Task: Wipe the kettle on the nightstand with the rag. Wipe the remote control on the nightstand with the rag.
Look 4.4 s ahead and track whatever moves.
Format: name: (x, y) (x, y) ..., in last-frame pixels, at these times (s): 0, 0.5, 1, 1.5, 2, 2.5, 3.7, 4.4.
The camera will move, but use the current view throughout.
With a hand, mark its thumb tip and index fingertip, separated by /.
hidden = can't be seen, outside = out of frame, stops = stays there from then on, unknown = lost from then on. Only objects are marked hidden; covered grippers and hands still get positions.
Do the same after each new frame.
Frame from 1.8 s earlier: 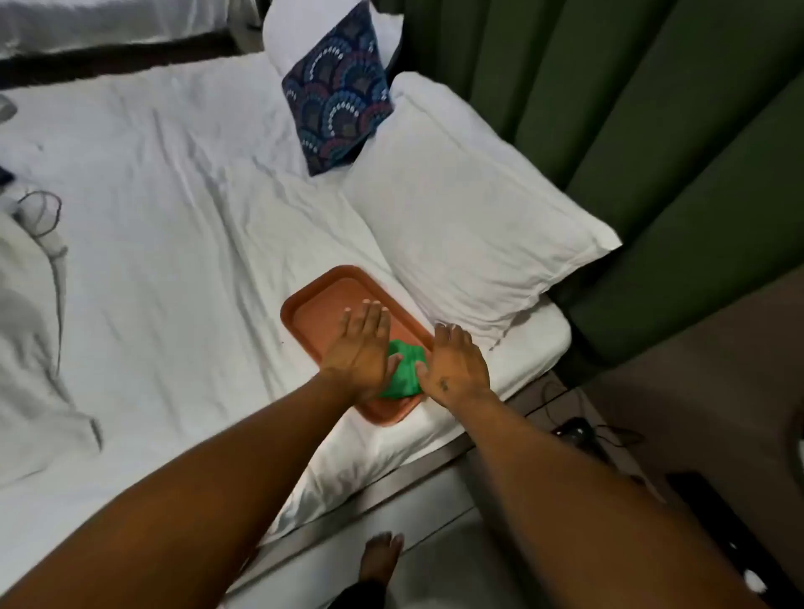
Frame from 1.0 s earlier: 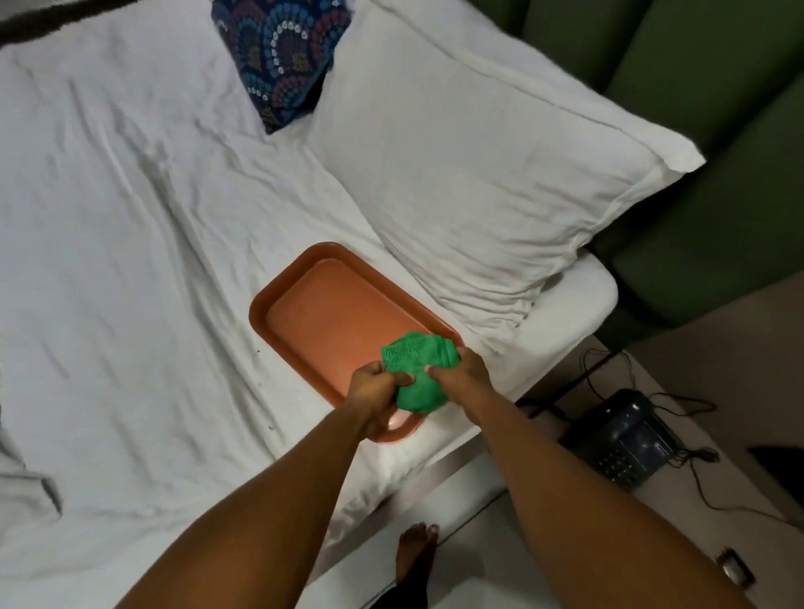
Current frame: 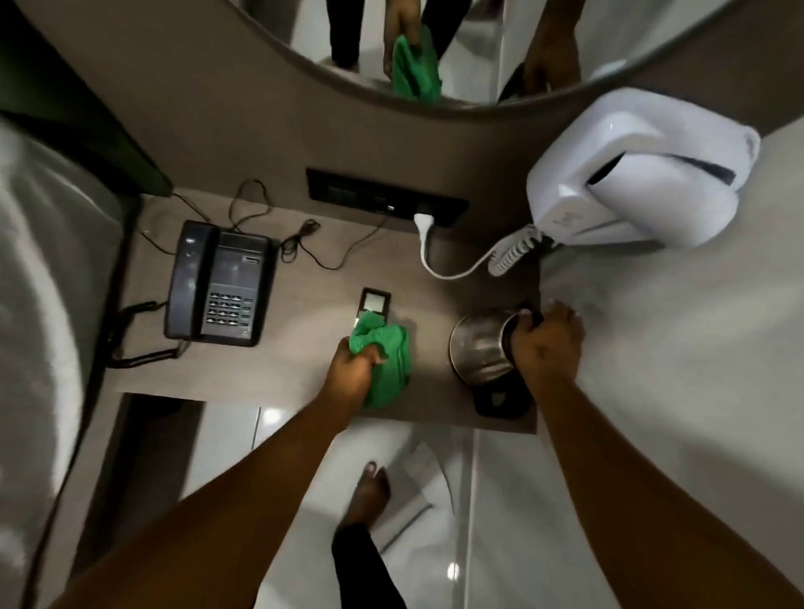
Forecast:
green rag: (381, 357) (422, 342) (465, 338) (474, 325) (496, 301) (452, 343) (392, 375) (372, 311)
left hand: (376, 359)/(374, 344) (429, 347)/(428, 334) (466, 330)/(469, 321) (481, 334)/(474, 320) (486, 298)/(490, 299) (384, 378)/(384, 376) (374, 357)/(382, 349) (373, 367)/(351, 351)
right hand: (528, 313)/(551, 306) (527, 307)/(533, 300) (531, 309)/(533, 298) (530, 308)/(532, 298) (529, 310)/(533, 299) (530, 310)/(534, 299) (379, 367)/(387, 354) (376, 337)/(355, 307)

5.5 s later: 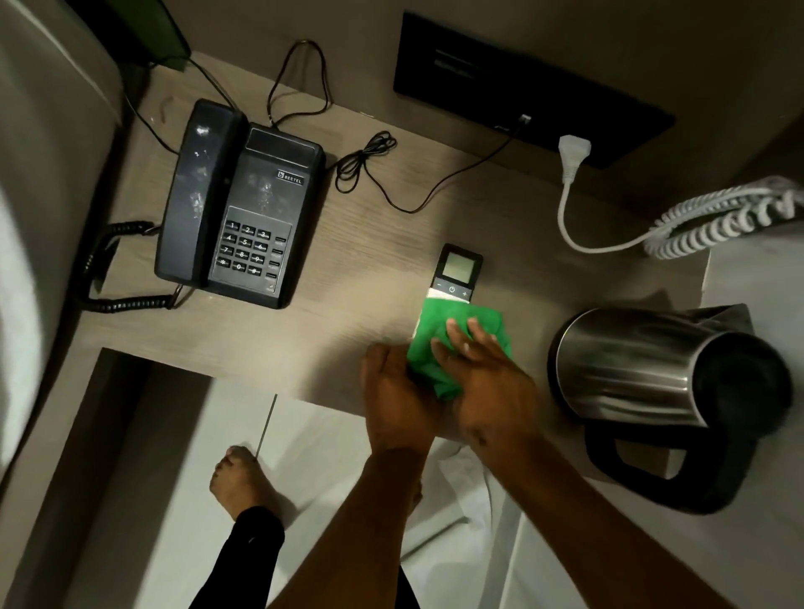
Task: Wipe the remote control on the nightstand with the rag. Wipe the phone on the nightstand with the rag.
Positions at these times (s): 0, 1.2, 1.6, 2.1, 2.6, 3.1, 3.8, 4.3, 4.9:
green rag: (457, 344) (270, 189) (275, 136) (284, 126) (284, 130) (267, 233) (174, 87) (202, 94) (280, 158)
left hand: (413, 367)/(416, 362) (285, 284)/(165, 242) (283, 284)/(171, 243) (285, 290)/(169, 244) (283, 287)/(170, 246) (273, 277)/(165, 243) (281, 289)/(170, 244) stops
right hand: (463, 370)/(434, 319) (281, 246)/(246, 193) (298, 198)/(247, 139) (302, 171)/(267, 116) (297, 181)/(265, 127) (279, 288)/(251, 231) (193, 111)/(197, 103) (208, 129)/(197, 112) (301, 211)/(255, 165)

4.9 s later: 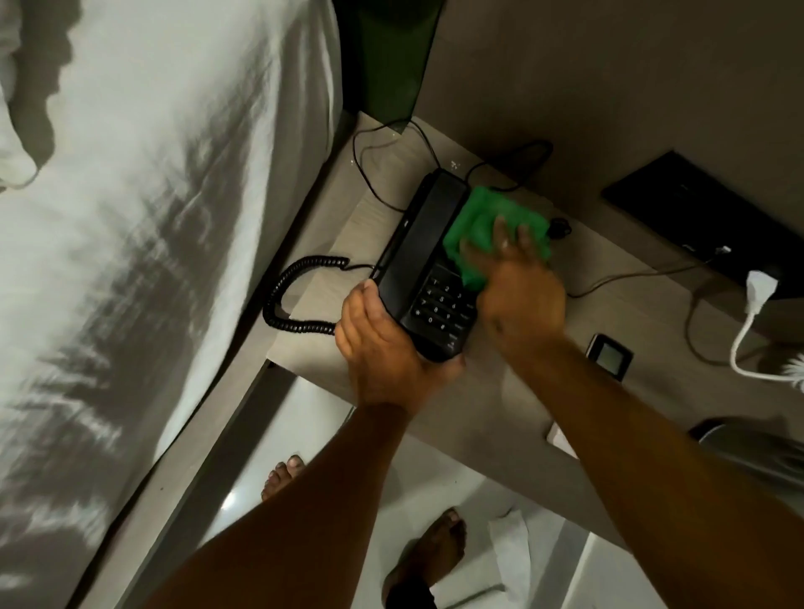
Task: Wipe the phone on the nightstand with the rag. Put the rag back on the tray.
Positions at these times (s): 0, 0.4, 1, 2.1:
green rag: (495, 234) (483, 313) (491, 281) (41, 313)
left hand: (459, 344)/(365, 286) (456, 339)/(364, 285) (464, 345)/(364, 284) outside
right hand: (498, 283)/(468, 233) (466, 358)/(445, 316) (483, 331)/(460, 284) (56, 318)/(34, 246)

